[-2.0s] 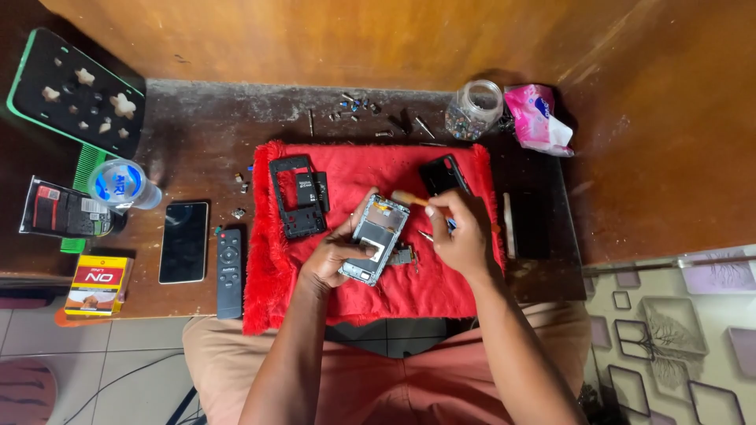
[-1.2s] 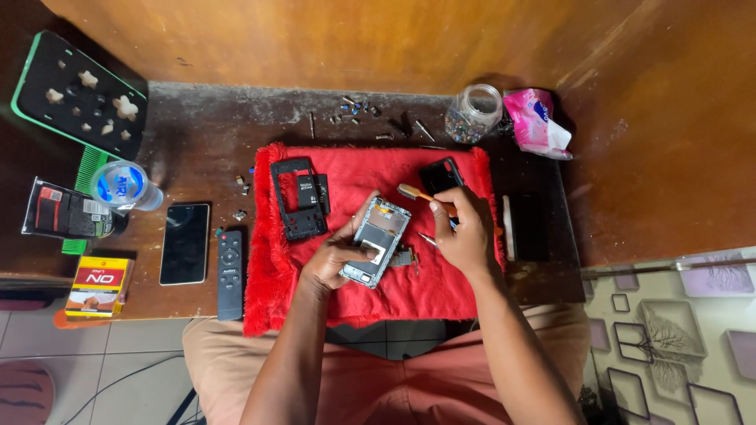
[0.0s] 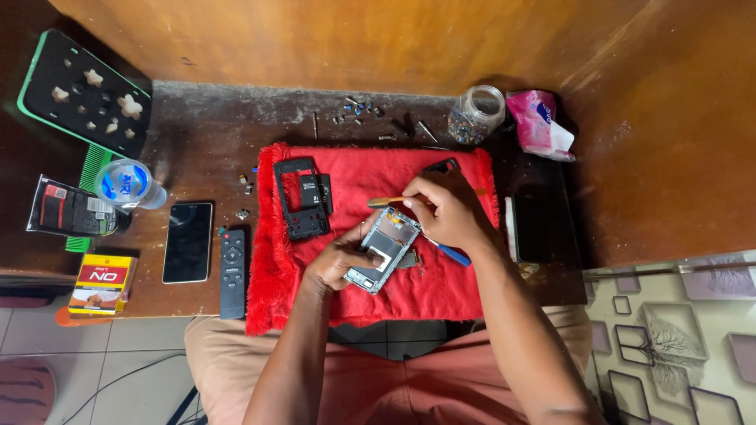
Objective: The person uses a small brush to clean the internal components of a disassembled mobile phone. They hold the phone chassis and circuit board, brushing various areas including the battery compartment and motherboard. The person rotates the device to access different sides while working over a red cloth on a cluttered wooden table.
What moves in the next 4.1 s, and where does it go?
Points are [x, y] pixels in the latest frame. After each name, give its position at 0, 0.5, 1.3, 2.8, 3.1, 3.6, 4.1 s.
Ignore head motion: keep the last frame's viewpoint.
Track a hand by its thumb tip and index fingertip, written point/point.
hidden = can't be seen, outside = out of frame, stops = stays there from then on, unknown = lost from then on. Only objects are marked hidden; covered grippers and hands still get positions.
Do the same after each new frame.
disassembled phone chassis: [382, 249] [379, 246] [373, 236] [373, 233] [375, 227] [373, 233] [375, 234]
orange toothbrush: [419, 198] [419, 195] [413, 223] [405, 236] [397, 251] [409, 231] [417, 218]
left hand: [385, 269]/[384, 214] [388, 264]/[386, 204] [377, 255]/[377, 196] [285, 209]/[377, 190] stops
right hand: [404, 199]/[403, 200] [401, 197]/[403, 205] [406, 229]/[398, 218] [395, 244]/[391, 234] [390, 254]/[381, 250] [401, 236]/[394, 230] [413, 223]/[405, 219]

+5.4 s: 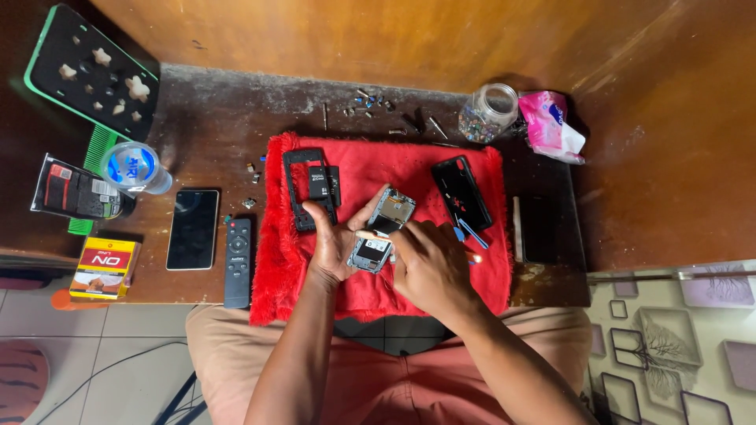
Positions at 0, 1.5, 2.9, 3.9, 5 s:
disassembled phone chassis: [382, 229] [381, 230] [381, 229] [376, 223] [361, 209]
left hand: [295, 204]/[388, 189] [296, 203]/[389, 193] [297, 202]/[389, 191] [287, 201]/[374, 180] [280, 206]/[347, 175]
right hand: [404, 251]/[398, 251] [403, 244]/[399, 246] [404, 234]/[399, 237] [400, 242]/[393, 242] [402, 257]/[393, 254]

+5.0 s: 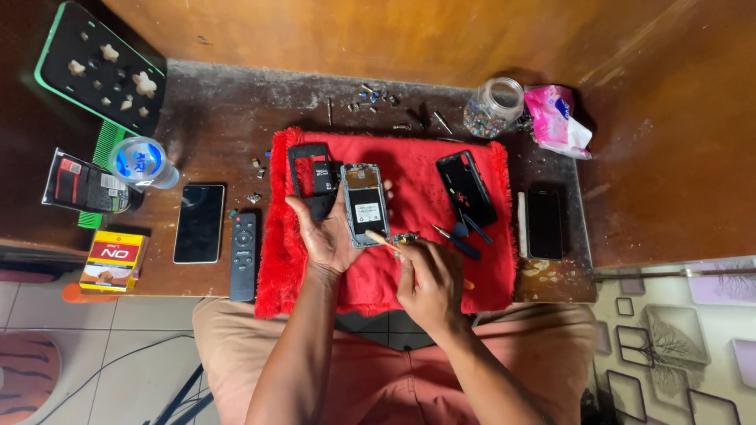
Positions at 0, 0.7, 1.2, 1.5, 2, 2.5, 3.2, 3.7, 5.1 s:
disassembled phone chassis: [365, 205] [357, 202] [359, 202] [360, 203] [363, 207] [377, 217] [377, 219] [383, 216] [385, 220]
orange toothbrush: [409, 253] [397, 264] [410, 258] [408, 259] [425, 256] [437, 223] [431, 220] [444, 214] [449, 209]
left hand: [284, 202]/[350, 171] [357, 223]/[344, 171] [358, 223]/[345, 170] [359, 226]/[347, 172] [365, 210]/[365, 186] [379, 226]/[377, 196] [380, 229]/[378, 196] [385, 230]/[380, 189] [386, 235]/[384, 194]
right hand: [406, 254]/[396, 250] [393, 263]/[387, 258] [408, 254]/[402, 248] [404, 257]/[397, 251] [418, 255]/[414, 249] [430, 221]/[430, 216] [420, 220]/[418, 216] [442, 214]/[443, 210] [436, 205]/[436, 201]

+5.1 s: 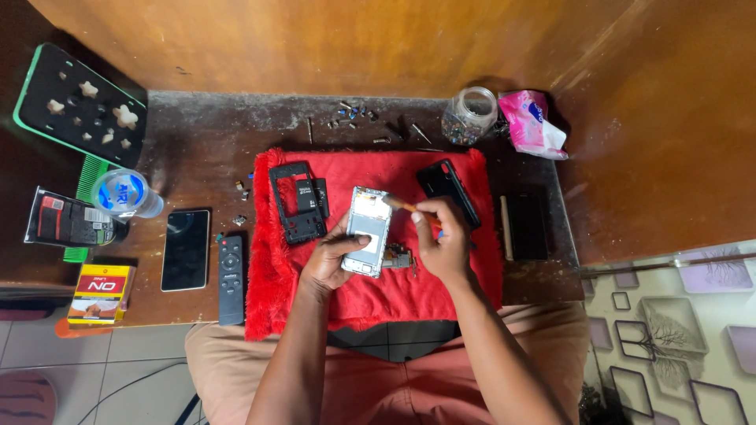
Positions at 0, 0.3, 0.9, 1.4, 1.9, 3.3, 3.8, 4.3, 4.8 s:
orange toothbrush: [426, 216] [426, 216] [414, 203] [422, 217] [414, 217] [409, 216] stops
left hand: [369, 246]/[365, 205] [371, 245]/[366, 203] [376, 248]/[367, 200] [368, 236]/[368, 203] [370, 207]/[371, 208] [374, 213]/[373, 205] [361, 209]/[365, 210] [362, 213]/[366, 214] [364, 215]/[368, 214]
right hand: [414, 213]/[413, 209] [412, 213]/[413, 210] [410, 201]/[409, 199] [404, 210]/[407, 211] [392, 209]/[390, 211] [392, 209]/[411, 216] [390, 211]/[410, 219] [388, 208]/[403, 220] [389, 207]/[403, 224]

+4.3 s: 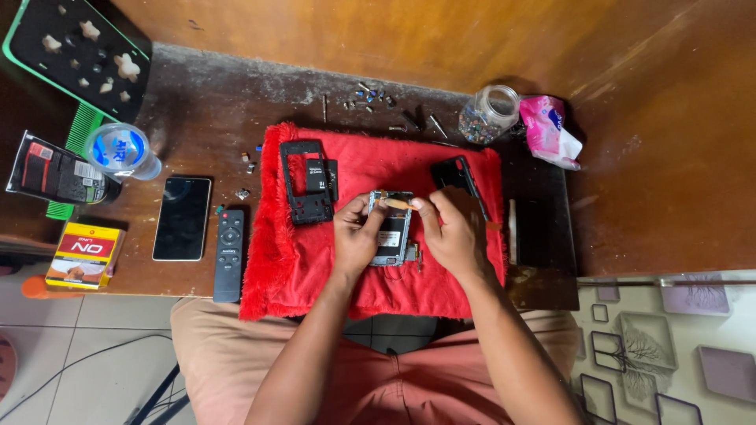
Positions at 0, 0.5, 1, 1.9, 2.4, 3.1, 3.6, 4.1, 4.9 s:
orange toothbrush: [430, 210] [431, 211] [444, 214] [446, 219] [445, 214] [454, 216] [447, 221] stops
left hand: [385, 200]/[389, 202] [386, 203]/[390, 202] [386, 200]/[390, 201] [387, 201]/[391, 201] [386, 201]/[390, 200] [396, 208]/[390, 202] [400, 219]/[390, 202] [405, 217]/[391, 204] [404, 224]/[391, 193]
right hand: [415, 199]/[429, 213] [416, 198]/[427, 216] [428, 201]/[439, 219] [429, 203]/[438, 220] [429, 199]/[440, 218] [443, 202]/[448, 219] [432, 206]/[442, 224] [431, 206]/[441, 225] [426, 209]/[436, 225]

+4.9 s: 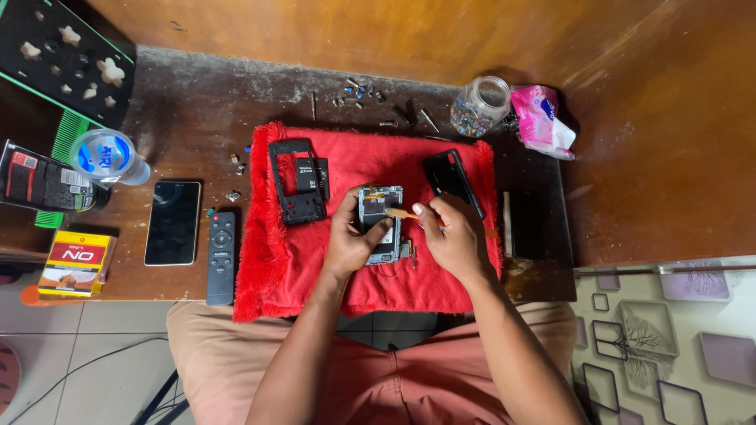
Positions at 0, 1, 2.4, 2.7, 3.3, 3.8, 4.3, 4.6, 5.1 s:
orange toothbrush: [435, 222] [433, 226] [450, 215] [438, 216] [443, 213] [450, 211] [425, 216] [445, 216] [448, 204]
right hand: [416, 206]/[427, 223] [411, 214]/[427, 229] [426, 204]/[441, 216] [412, 206]/[424, 213] [420, 207]/[432, 212] [423, 202]/[439, 208] [403, 207]/[416, 216] [424, 204]/[438, 214] [429, 192]/[434, 203]

